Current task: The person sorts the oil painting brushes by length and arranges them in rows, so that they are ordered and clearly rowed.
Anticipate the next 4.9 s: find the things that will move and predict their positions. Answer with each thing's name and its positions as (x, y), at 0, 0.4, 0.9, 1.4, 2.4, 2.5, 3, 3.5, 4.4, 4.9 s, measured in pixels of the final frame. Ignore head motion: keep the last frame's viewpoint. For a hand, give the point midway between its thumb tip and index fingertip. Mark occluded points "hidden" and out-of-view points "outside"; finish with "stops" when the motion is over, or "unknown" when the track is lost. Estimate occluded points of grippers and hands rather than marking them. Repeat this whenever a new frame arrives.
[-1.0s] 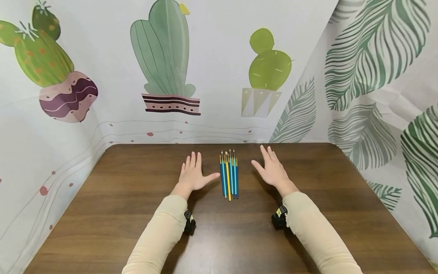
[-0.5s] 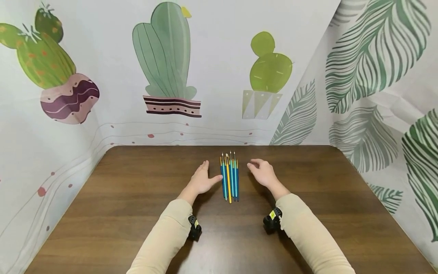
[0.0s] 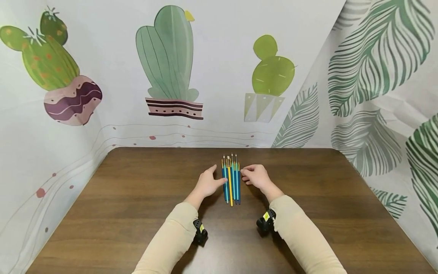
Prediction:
thin dark blue paintbrush: (224, 180) (224, 180) (224, 180) (224, 180) (224, 180) (224, 180) (220, 178) (208, 173) (190, 167) (185, 165)
left hand: (221, 171) (222, 171) (222, 170) (222, 170) (226, 173) (226, 172) (221, 170) (209, 165) (190, 159) (185, 158)

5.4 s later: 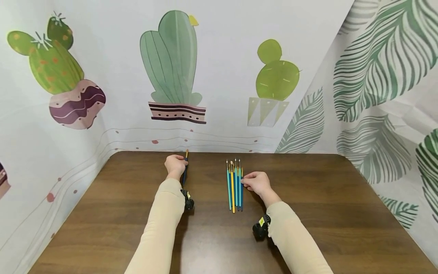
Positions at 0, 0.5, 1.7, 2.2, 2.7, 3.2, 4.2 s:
left hand: (186, 161) (185, 160) (216, 167) (225, 170) (228, 173) (231, 172) (226, 172)

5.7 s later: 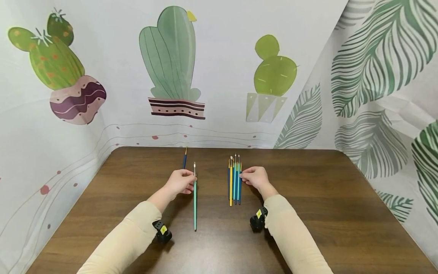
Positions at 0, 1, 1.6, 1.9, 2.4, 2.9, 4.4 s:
long mint green paintbrush: (195, 196) (182, 208) (175, 216) (175, 218) (175, 218) (172, 218) (171, 208)
left hand: (196, 178) (185, 190) (180, 199) (180, 201) (180, 202) (179, 201) (200, 178)

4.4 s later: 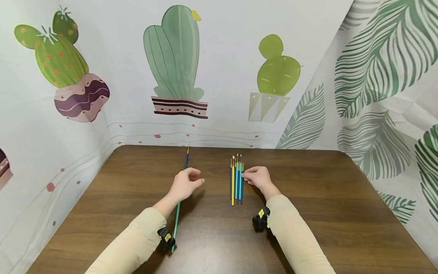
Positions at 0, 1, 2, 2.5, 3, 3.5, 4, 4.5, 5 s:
left hand: (202, 177) (228, 171) (230, 170) (230, 170) (233, 170) (234, 172) (232, 171) (230, 171) (226, 169)

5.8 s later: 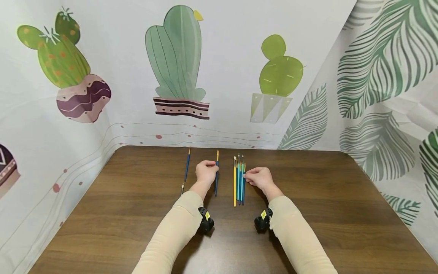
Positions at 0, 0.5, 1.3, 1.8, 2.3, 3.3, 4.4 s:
dark blue flat paintbrush: (217, 173) (208, 169) (197, 168) (189, 163) stops
left hand: (218, 166) (208, 163) (197, 160) (189, 155) (185, 156) (185, 158) (190, 157)

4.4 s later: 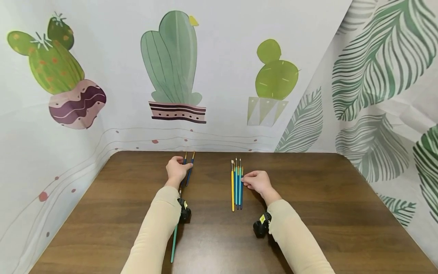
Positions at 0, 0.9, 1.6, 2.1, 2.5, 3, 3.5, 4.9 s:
left hand: (187, 161) (183, 164) (199, 159) (215, 165) (225, 169) (230, 171) (234, 173) (234, 170)

